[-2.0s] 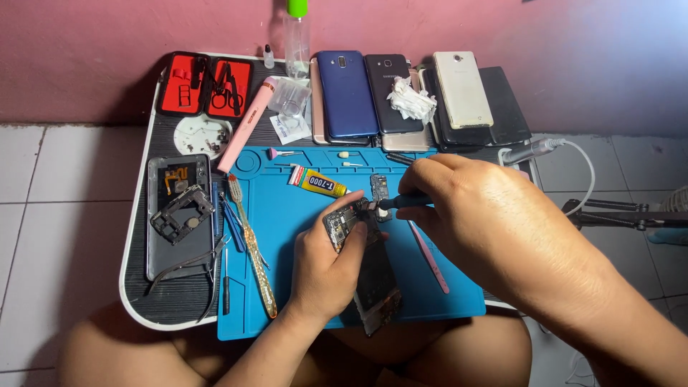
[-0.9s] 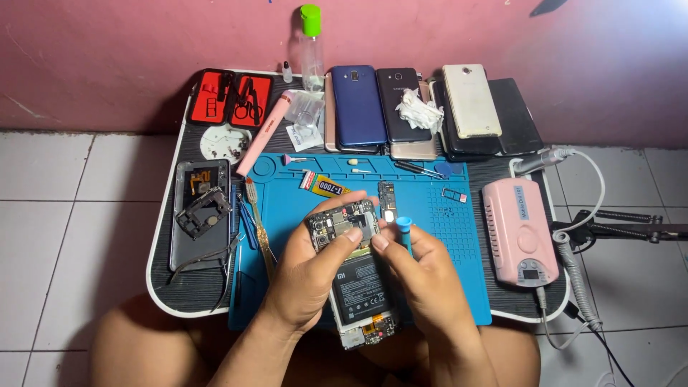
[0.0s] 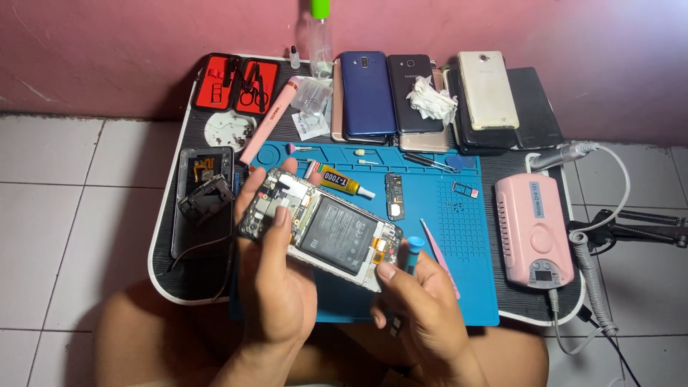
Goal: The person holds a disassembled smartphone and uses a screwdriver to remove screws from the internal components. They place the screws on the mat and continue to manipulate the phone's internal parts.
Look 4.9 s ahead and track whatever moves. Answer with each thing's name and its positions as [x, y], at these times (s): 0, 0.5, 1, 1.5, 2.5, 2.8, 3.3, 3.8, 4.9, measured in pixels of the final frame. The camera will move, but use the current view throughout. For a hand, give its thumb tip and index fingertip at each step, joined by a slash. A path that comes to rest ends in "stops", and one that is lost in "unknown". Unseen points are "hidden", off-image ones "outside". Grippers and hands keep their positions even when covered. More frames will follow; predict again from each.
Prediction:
disassembled smartphone: [320, 229] [374, 252] [377, 251] [378, 250] [392, 294] [395, 291] [394, 291] [403, 295] [399, 284]
blue precision screwdriver: [412, 259] [476, 262] [475, 265] [476, 264] [453, 267] [455, 273] [454, 286] [466, 283] [458, 274]
left hand: [280, 216]/[264, 173] [310, 257]/[321, 201] [324, 237]/[338, 216] [326, 225]/[341, 212] [391, 251]/[405, 226] [394, 250]/[410, 230] [396, 250]/[415, 229] [408, 256]/[425, 225] [403, 255]/[420, 221]
right hand: [380, 264]/[369, 254] [436, 252]/[421, 229] [440, 252]/[434, 228] [439, 250]/[438, 226] [419, 261]/[412, 243] [420, 266]/[416, 246] [417, 274]/[423, 254] [430, 275]/[426, 251] [424, 265]/[420, 243]

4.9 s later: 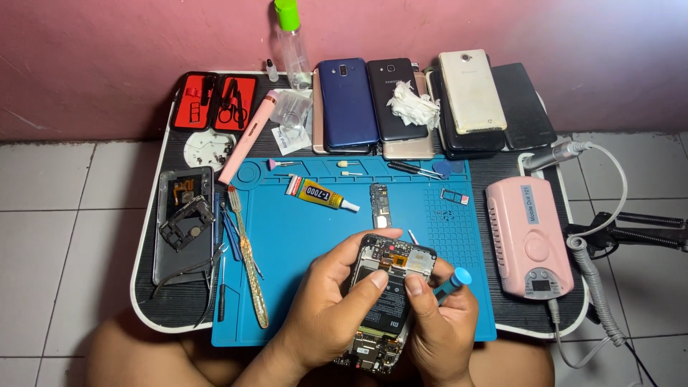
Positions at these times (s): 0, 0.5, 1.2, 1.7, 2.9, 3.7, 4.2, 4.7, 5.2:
disassembled smartphone: [384, 303] [383, 302] [383, 302] [383, 303] [386, 303] [379, 283] [329, 278] [334, 279] [338, 278]
blue precision screwdriver: [448, 288] [447, 297] [447, 295] [450, 296] [453, 296] [445, 277] [478, 288] [391, 298] [392, 304]
left hand: [383, 275]/[401, 236] [385, 270]/[404, 266] [381, 265]/[391, 272] [377, 262]/[403, 265] [387, 274]/[399, 258] [413, 367]/[354, 230] [321, 320]/[356, 247] [335, 306]/[372, 272] [367, 239]/[368, 198]
right hand: [412, 279]/[408, 256] [404, 289]/[402, 261] [403, 286]/[404, 259] [406, 289]/[406, 260] [415, 292]/[414, 272] [406, 270]/[420, 271] [450, 282]/[455, 267] [400, 315]/[387, 272] [401, 322]/[387, 278]

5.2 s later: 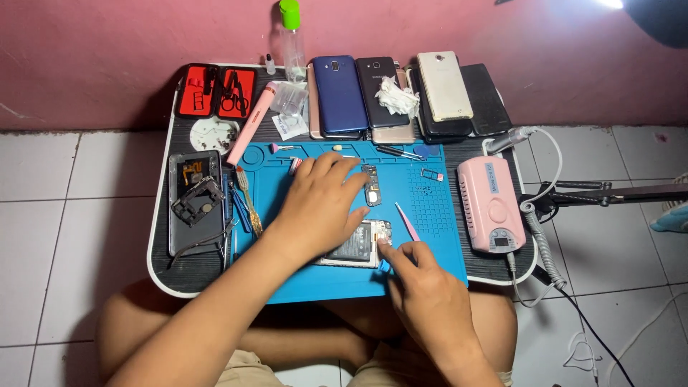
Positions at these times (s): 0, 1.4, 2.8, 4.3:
disassembled smartphone: [340, 243] [340, 243] [340, 243] [354, 241]
blue precision screwdriver: [386, 267] [407, 201] [425, 233] [425, 233]
black phone speaker module: [372, 185] [317, 260] [382, 251] [392, 244]
pink tweezers: [407, 224] [381, 188] stops
left hand: [364, 211]/[365, 176] [321, 295]/[295, 213] [388, 289]/[366, 215] [379, 269]/[368, 222]
right hand: [393, 281]/[382, 244] [404, 209]/[411, 202] [394, 265]/[383, 250] [398, 275]/[395, 241]

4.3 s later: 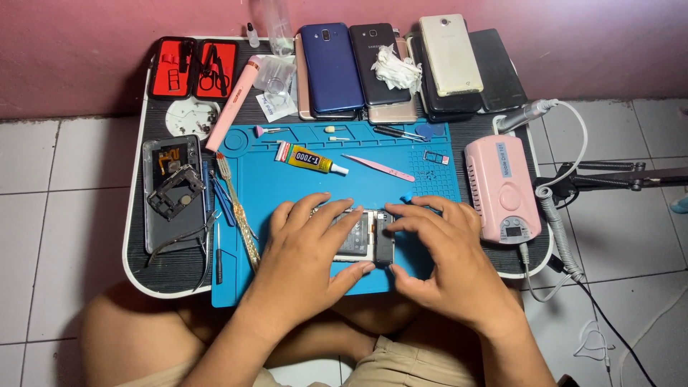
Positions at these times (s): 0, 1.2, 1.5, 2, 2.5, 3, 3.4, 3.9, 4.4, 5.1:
blue precision screwdriver: [409, 202] [409, 202] [409, 202] [425, 223] [584, 197] [559, 224] [556, 224] [557, 226] [497, 223] [486, 225]
black phone speaker module: [384, 239] [379, 235] [381, 234] [384, 234] [385, 231] [390, 251] stops
left hand: [372, 265]/[359, 212] [378, 255]/[381, 213] [380, 256]/[383, 213] [391, 254]/[392, 215] [400, 262]/[396, 229] [422, 203]/[437, 175] [434, 183]/[428, 183] [438, 173]/[431, 170] [406, 215]/[417, 233] [401, 216]/[407, 232]
right hand: [393, 271]/[390, 233] [395, 261]/[384, 250] [389, 269]/[390, 250] [431, 245]/[434, 228] [568, 203]/[594, 188] [532, 219]/[574, 226] [529, 220]/[570, 224] [533, 223]/[576, 223] [482, 228]/[575, 220] [462, 230]/[560, 219]

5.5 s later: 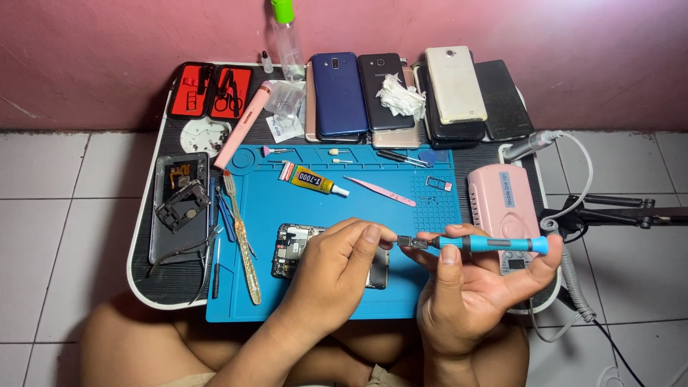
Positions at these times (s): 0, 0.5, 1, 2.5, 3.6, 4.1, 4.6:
disassembled smartphone: [318, 254] [350, 258] [343, 231] [373, 300] [363, 288] [358, 287] [357, 286]
blue precision screwdriver: [471, 244] [474, 240] [501, 239] [461, 266] [428, 253] [415, 239] [417, 232]
black phone speaker module: [378, 268] [379, 261] [387, 200] [373, 246] [363, 233] [358, 230] [358, 229]
left hand: [374, 228]/[397, 240] [349, 292]/[377, 223] [380, 228]/[404, 197] [352, 247]/[399, 224] [339, 224]/[388, 204] [332, 217]/[384, 208] [332, 216]/[382, 214]
right hand: [451, 248]/[546, 239] [459, 242]/[548, 239] [486, 241]/[575, 246] [434, 256]/[548, 280] [437, 267]/[493, 243] [423, 251]/[443, 251] [419, 256]/[426, 218]

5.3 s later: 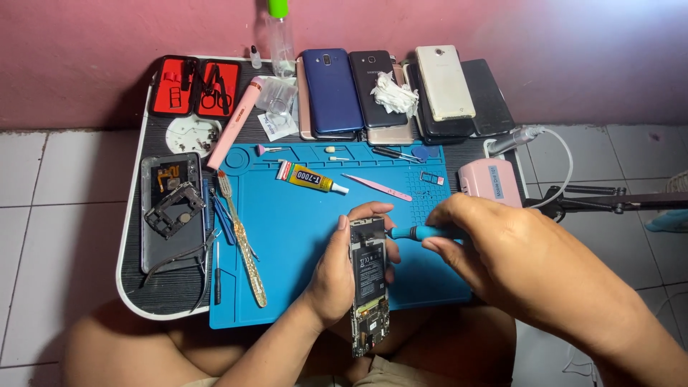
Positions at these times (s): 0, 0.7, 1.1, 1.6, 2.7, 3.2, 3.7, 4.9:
disassembled smartphone: [369, 285] [370, 285] [369, 285] [369, 274] [394, 279] [382, 294] [380, 295] [384, 301]
blue precision screwdriver: [427, 232] [424, 229] [422, 230] [559, 258] [551, 220] [498, 212] [497, 217] [470, 229]
black phone speaker module: [368, 230] [369, 230] [367, 229] [359, 221] [384, 227] [375, 235] [374, 237] [387, 247]
left hand: [344, 217]/[391, 211] [344, 218]/[392, 212] [343, 214]/[389, 208] [319, 203]/[375, 202] [373, 219]/[384, 208] [360, 221]/[376, 232] [367, 223]/[391, 211] [391, 227]/[398, 240]
right hand: [434, 246]/[447, 231] [428, 244]/[448, 231] [421, 248]/[431, 231] [542, 272]/[555, 246] [521, 232]/[619, 206] [478, 220]/[551, 209] [480, 224]/[554, 213] [458, 234]/[544, 223]

